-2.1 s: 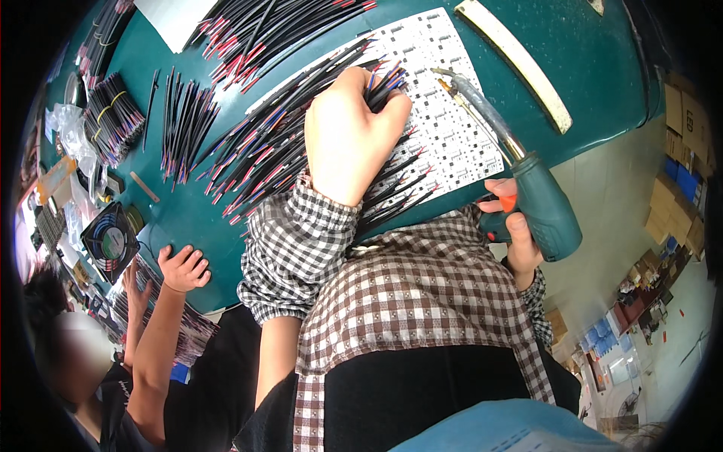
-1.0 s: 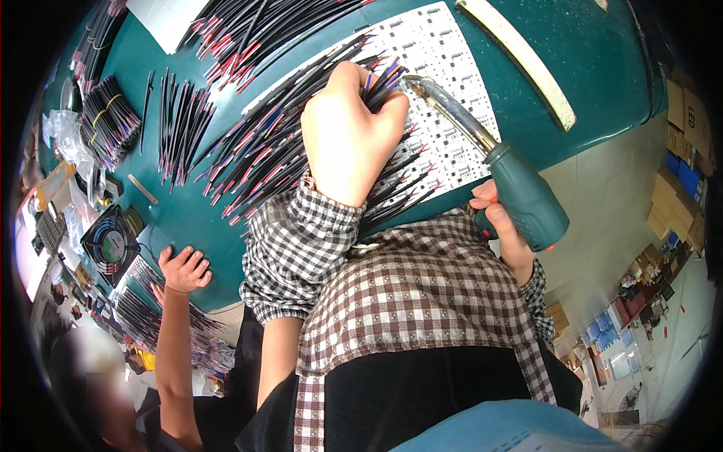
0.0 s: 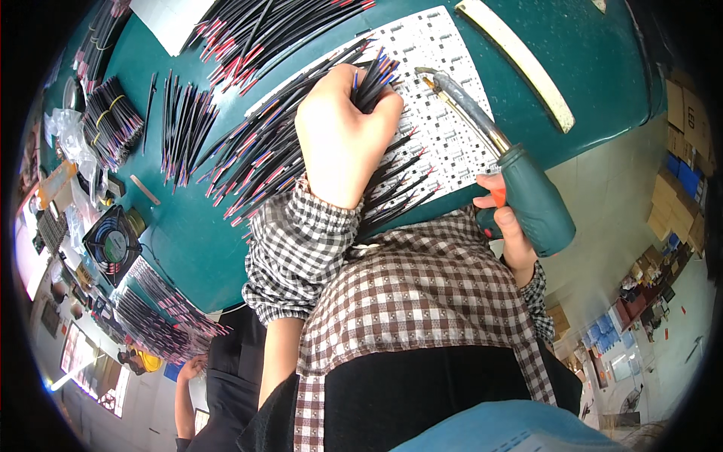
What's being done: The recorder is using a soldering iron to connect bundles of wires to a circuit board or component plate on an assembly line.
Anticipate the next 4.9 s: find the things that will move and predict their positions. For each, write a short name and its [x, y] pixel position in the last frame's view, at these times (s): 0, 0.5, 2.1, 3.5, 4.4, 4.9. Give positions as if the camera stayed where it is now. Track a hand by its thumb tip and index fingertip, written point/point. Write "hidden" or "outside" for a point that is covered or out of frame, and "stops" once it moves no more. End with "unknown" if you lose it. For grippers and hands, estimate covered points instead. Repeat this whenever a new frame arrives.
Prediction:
green soldering gun: [524, 179] [511, 176] [505, 172] [532, 180] [523, 193] [516, 188]
handful of black wires: [368, 88] [370, 86] [371, 85] [353, 92] [374, 97] [375, 99]
right hand: [497, 205]/[497, 170] [487, 201]/[480, 180] [482, 197]/[482, 181] [514, 208]/[497, 167] [500, 226]/[490, 201] [478, 220]/[496, 182]

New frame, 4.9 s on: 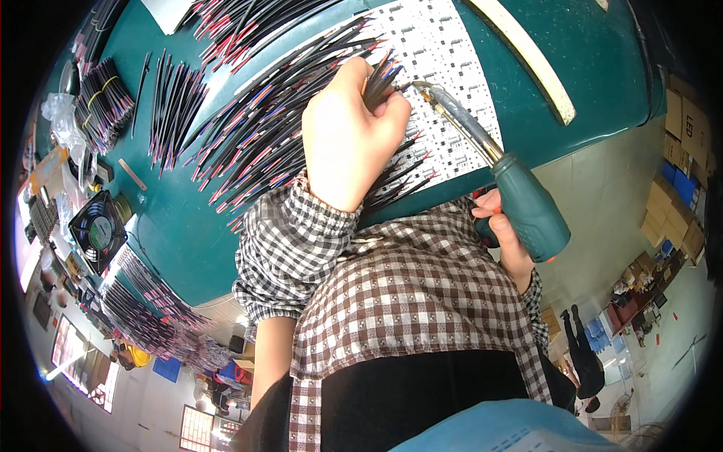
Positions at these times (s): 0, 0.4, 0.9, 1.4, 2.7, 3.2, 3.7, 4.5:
green soldering gun: [517, 186] [513, 189] [523, 189] [518, 186] [516, 185] [511, 182] [527, 183] [576, 94]
left hand: [391, 95]/[376, 90] [390, 95]/[375, 90] [394, 95]/[374, 93] [394, 94]/[374, 94] [396, 94]/[374, 94] [396, 94]/[374, 96] [394, 93]/[372, 95] [344, 106]/[373, 70]
right hand: [477, 218]/[497, 180] [469, 223]/[497, 176] [498, 222]/[489, 192] [494, 215]/[485, 186] [491, 214]/[485, 192] [471, 215]/[495, 174] [503, 213]/[490, 188] [593, 111]/[547, 66]

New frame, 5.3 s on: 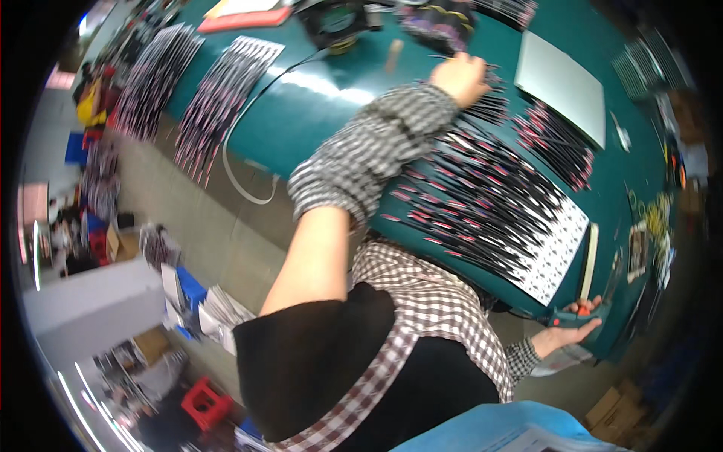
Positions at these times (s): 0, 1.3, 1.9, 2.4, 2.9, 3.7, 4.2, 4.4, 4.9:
green soldering gun: [596, 313] [605, 299] [603, 300] stops
handful of black wires: [482, 81] [499, 77] [499, 77] [499, 77] [499, 77] [507, 81] [510, 81] [512, 73] [473, 36]
left hand: [484, 91]/[472, 70] [321, 158]/[313, 157] [314, 162]/[305, 163] outside/[479, 438] [443, 250]/[449, 282] [507, 95]/[517, 89] [514, 100]/[521, 91] [519, 78]/[517, 71] [500, 46]/[493, 46]
right hand: [598, 321]/[598, 297] [612, 304]/[613, 282] [610, 305]/[610, 283] [610, 306]/[609, 282] [605, 312]/[605, 287] stops

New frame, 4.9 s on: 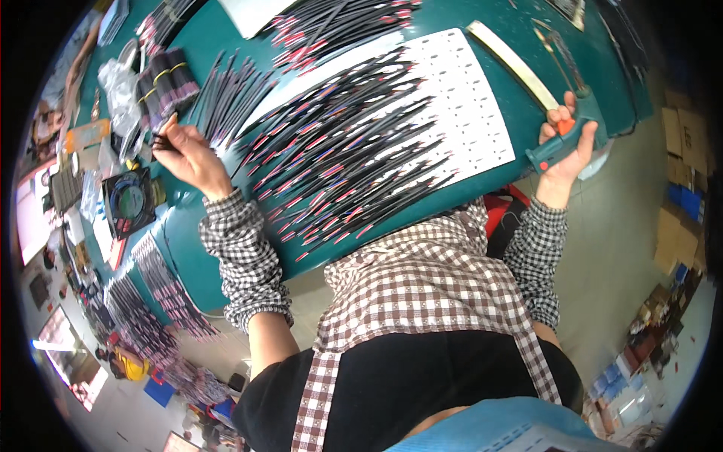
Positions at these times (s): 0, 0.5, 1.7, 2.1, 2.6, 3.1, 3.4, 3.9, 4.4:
green soldering gun: [584, 119] [600, 146] [532, 192] [522, 199] [516, 203] [512, 203] [518, 206] [519, 198] [511, 194]
handful of black wires: [165, 140] [284, 144] [402, 107] [408, 108] stops
left hand: [169, 128]/[176, 122] [285, 122]/[302, 137] [416, 121]/[404, 124] stops
right hand: [597, 128]/[564, 95] [613, 165]/[580, 118] [517, 211]/[506, 187] [498, 225]/[509, 187] [481, 229]/[507, 187] [479, 230]/[501, 190] [480, 228]/[505, 186] [502, 213]/[497, 193] [493, 214]/[489, 192]

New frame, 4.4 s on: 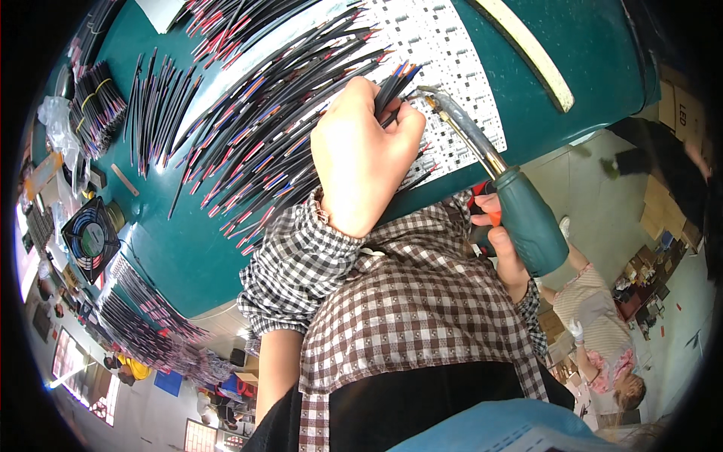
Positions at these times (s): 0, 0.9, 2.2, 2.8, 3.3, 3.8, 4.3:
green soldering gun: [519, 201] [534, 202] [552, 216] [537, 227] [536, 220] [531, 216] [523, 222]
handful of black wires: [390, 90] [400, 75] [346, 127] [410, 106] [426, 104] stops
left hand: [402, 106]/[380, 110] [414, 97]/[390, 102] [389, 136]/[375, 131] [422, 122]/[403, 130] [436, 123]/[419, 128] stops
right hand: [496, 229]/[489, 193] [486, 231]/[526, 174] [538, 238]/[523, 201] [515, 250]/[505, 216] [498, 251]/[525, 197] [490, 245]/[520, 197] [481, 249]/[506, 212]

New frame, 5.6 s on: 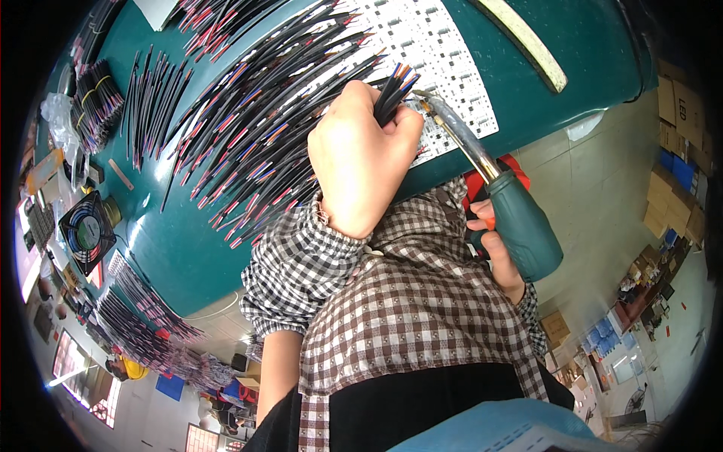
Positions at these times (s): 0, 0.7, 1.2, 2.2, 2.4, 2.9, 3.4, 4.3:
green soldering gun: [513, 205] [511, 201] [505, 203] [559, 173] [554, 161] [574, 175] [576, 162] [618, 179]
handful of black wires: [391, 96] [389, 92] [386, 94] [407, 95] [390, 107] [399, 88] [264, 85] [339, 51]
left hand: [399, 111]/[378, 116] [399, 107]/[376, 114] [396, 110]/[372, 119] [390, 121]/[396, 101] [402, 129]/[413, 94] [401, 97]/[399, 73] [254, 72]/[268, 61] [348, 59]/[345, 41]
right hand: [468, 238]/[499, 183] [467, 233]/[497, 182] [462, 232]/[487, 193] [545, 184]/[527, 169] [545, 176]/[522, 163] [566, 171]/[546, 140] [574, 169]/[557, 140] [625, 190]/[608, 146]

